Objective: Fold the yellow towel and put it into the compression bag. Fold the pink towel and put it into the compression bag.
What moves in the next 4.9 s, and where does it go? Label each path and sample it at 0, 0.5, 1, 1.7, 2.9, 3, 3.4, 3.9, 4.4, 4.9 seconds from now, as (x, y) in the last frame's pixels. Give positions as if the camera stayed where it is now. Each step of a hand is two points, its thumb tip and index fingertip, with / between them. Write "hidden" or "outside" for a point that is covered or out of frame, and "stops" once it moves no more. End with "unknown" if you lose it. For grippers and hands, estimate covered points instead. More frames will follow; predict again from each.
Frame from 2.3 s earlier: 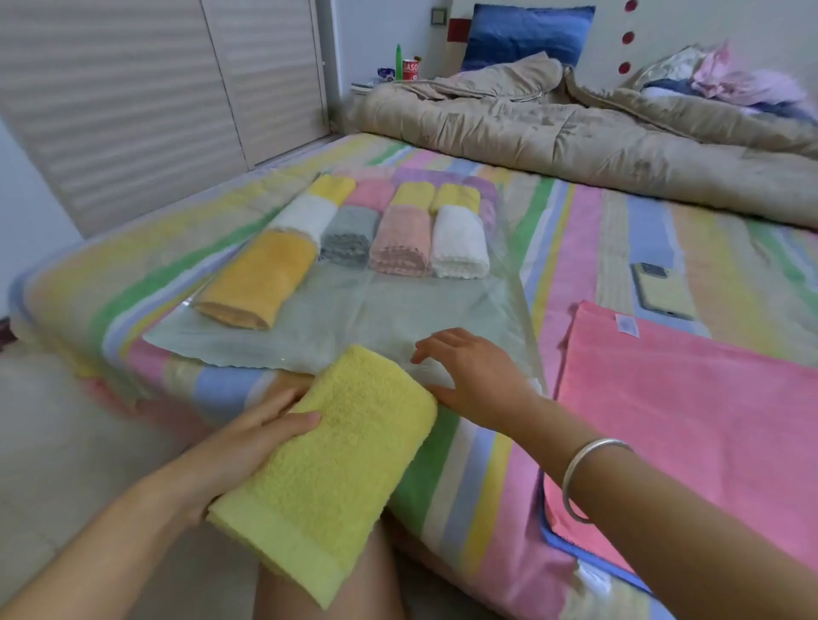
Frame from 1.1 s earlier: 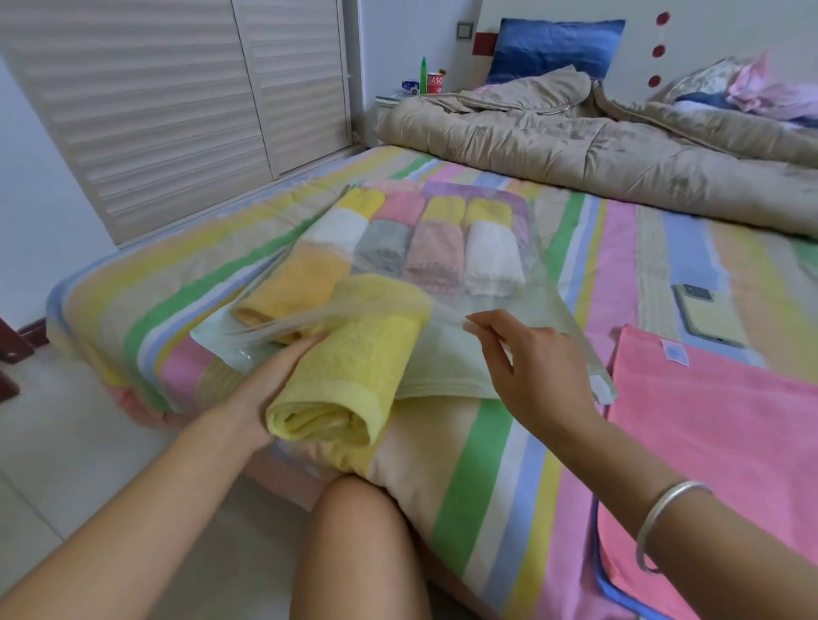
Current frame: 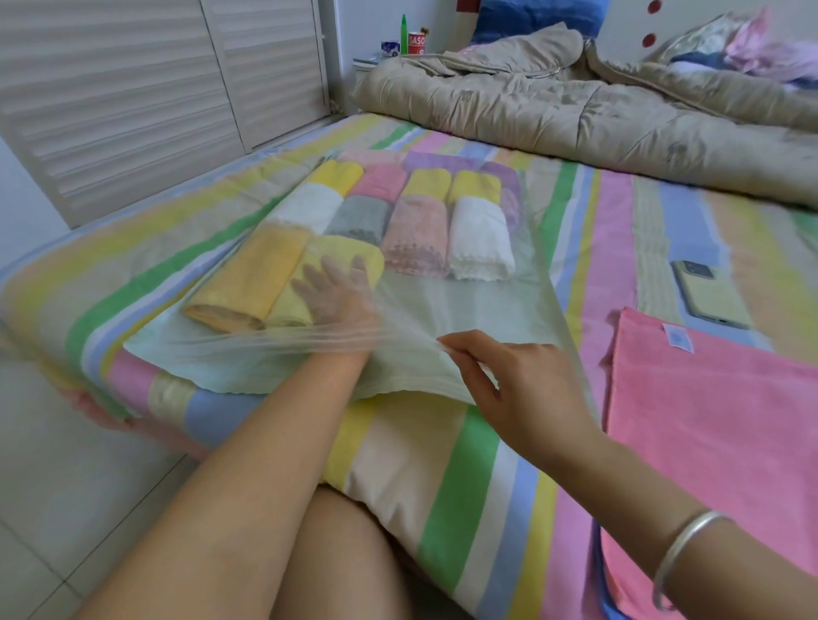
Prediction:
yellow towel: (326, 284) (344, 282) stops
pink rabbit-print towel: (729, 441) (729, 441) (729, 441) outside (805, 566) (796, 565) (816, 554) (765, 522) (770, 509) outside
left hand: (363, 298)/(347, 263) (711, 589)/(674, 594) outside outside outside outside outside (709, 500)/(649, 526) (628, 483)/(597, 479) outside/(748, 512)
right hand: (459, 348)/(446, 341) (747, 533)/(725, 524) outside outside outside outside outside (696, 294)/(718, 314) (642, 313)/(651, 287) outside

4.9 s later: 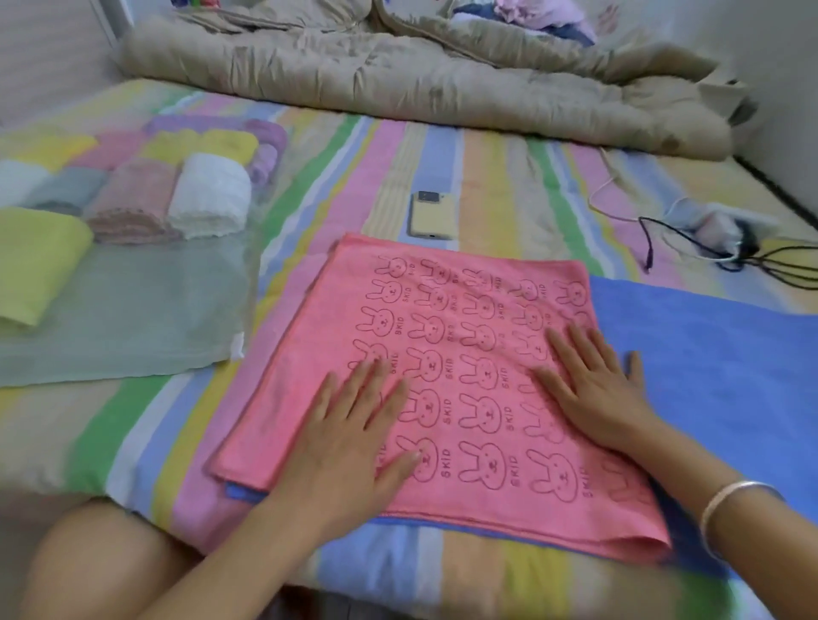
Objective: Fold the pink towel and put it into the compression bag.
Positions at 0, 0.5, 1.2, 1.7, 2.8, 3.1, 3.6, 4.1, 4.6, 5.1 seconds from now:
pink rabbit-print towel: (454, 384) (449, 379) (449, 379) (441, 379) (382, 386) (379, 383) (368, 354) (359, 363) (366, 350) (379, 367)
left hand: (415, 446)/(400, 381) (471, 528)/(485, 493) (613, 502)/(603, 423) (657, 482)/(604, 433) (270, 435)/(318, 372) (259, 423)/(300, 377) (344, 427)/(364, 377) (376, 461)/(385, 448) (269, 459)/(306, 413) (298, 344)/(317, 332)
right hand: (541, 368)/(549, 328) (573, 525)/(550, 440) (555, 289)/(562, 266) (575, 291)/(598, 277) (356, 233)/(361, 233) (332, 231)/(349, 223) (398, 393)/(387, 355) (426, 485)/(393, 450) (441, 442)/(393, 413) (467, 353)/(442, 366)

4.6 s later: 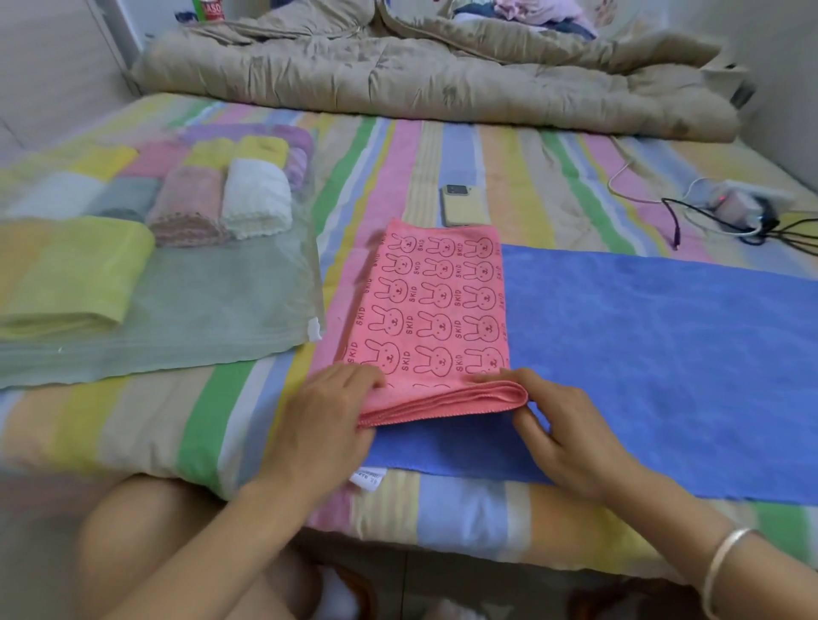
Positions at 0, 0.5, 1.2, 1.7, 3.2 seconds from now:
pink rabbit-print towel: (437, 326) (458, 338) (455, 346) (455, 342) (449, 289)
left hand: (354, 431)/(384, 387) (393, 317)/(404, 308) (391, 330)/(379, 350) (393, 314)/(380, 290) (405, 247)/(372, 252)
right hand: (520, 402)/(471, 380) (537, 321)/(518, 332) (520, 348)/(508, 356) (533, 343)/(546, 316) (490, 258)/(498, 281)

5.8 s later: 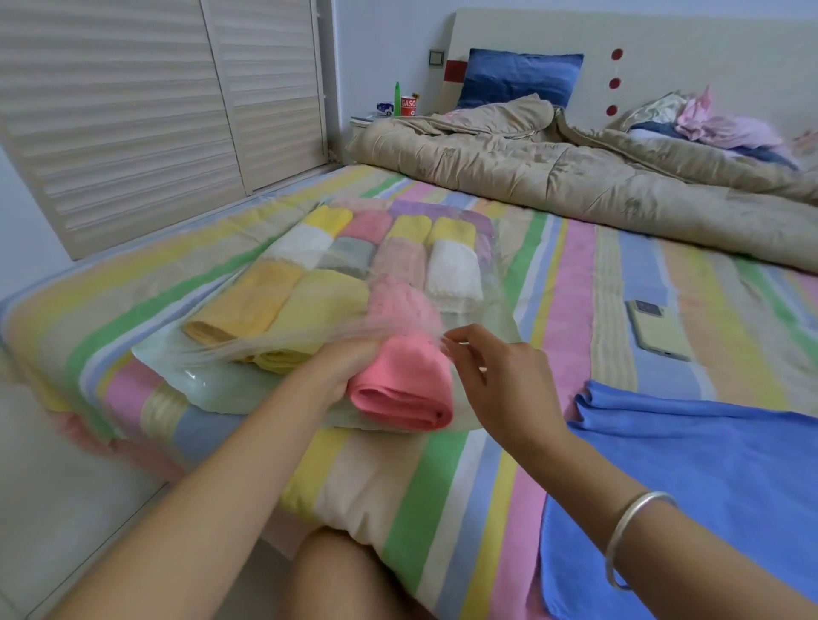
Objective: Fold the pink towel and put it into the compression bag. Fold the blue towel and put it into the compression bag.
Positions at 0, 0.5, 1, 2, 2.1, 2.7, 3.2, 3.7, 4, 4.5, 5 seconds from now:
pink rabbit-print towel: (403, 358) (395, 342) (387, 326) (395, 332) stops
blue rabbit-print towel: (709, 479) (709, 479) (709, 479) (748, 521) (750, 527) outside outside outside outside outside (725, 536)
clear compression bag: (364, 307) (354, 311) (389, 313) stops
right hand: (451, 341)/(448, 340) (445, 355)/(436, 353) (449, 367)/(442, 360) (623, 339)/(614, 340) (620, 327)/(609, 324) outside outside outside outside outside (640, 320)/(639, 335)

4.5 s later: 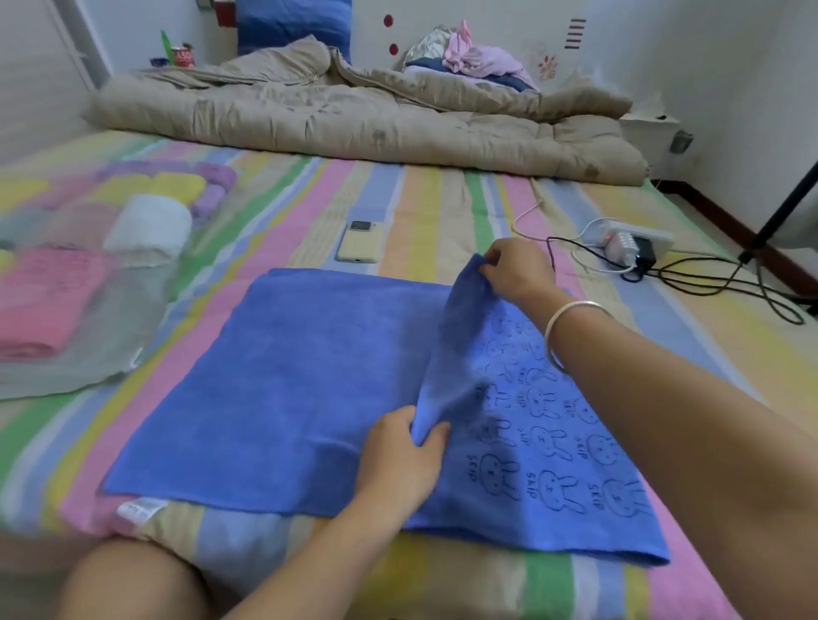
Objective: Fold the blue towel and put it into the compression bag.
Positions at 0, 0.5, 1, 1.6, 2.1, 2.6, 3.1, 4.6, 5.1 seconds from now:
blue rabbit-print towel: (403, 409) (357, 391) (346, 387) (351, 380) (350, 384) (343, 389) (337, 389) (264, 384) (260, 375)
left hand: (439, 417)/(421, 446) (218, 387)/(180, 417) (194, 401)/(146, 422) (191, 407)/(159, 424) (180, 433)/(150, 435) (383, 447)/(373, 388) (470, 427)/(465, 418) (150, 429)/(110, 445) (202, 443)/(240, 414)
right hand: (487, 266)/(486, 271) (309, 235)/(315, 249) (287, 264)/(292, 269) (360, 481)/(363, 424) (424, 517)/(405, 496) (438, 329)/(457, 303) (488, 300)/(496, 316) (271, 260)/(275, 265) (306, 387)/(292, 365)

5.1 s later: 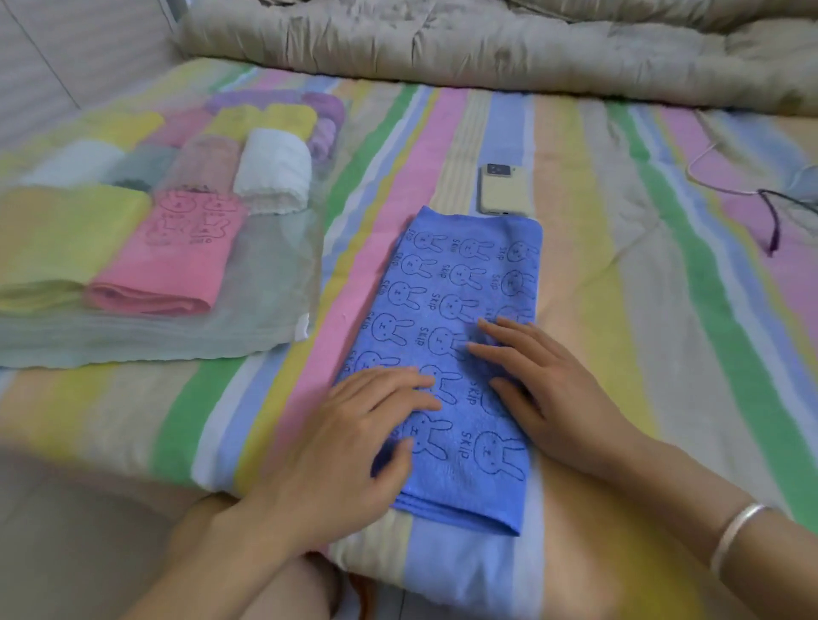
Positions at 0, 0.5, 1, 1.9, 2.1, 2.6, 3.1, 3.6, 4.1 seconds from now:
blue rabbit-print towel: (454, 358) (454, 358) (499, 423) (493, 387) (493, 387) (493, 324) (481, 314) (428, 351) (171, 462)
left hand: (405, 439)/(438, 406) (411, 517)/(439, 421) (438, 528)/(442, 497) (374, 410)/(433, 357) (363, 435)/(440, 388) (427, 355)/(414, 319) (419, 282)/(388, 316) (387, 319)/(391, 315) (101, 354)/(192, 398)
right hand: (497, 375)/(471, 345) (510, 482)/(462, 441) (646, 509)/(599, 512) (630, 384)/(622, 340) (598, 451)/(547, 397) (580, 308)/(570, 330) (562, 284)/(561, 304) (484, 294)/(493, 294) (199, 336)/(197, 287)

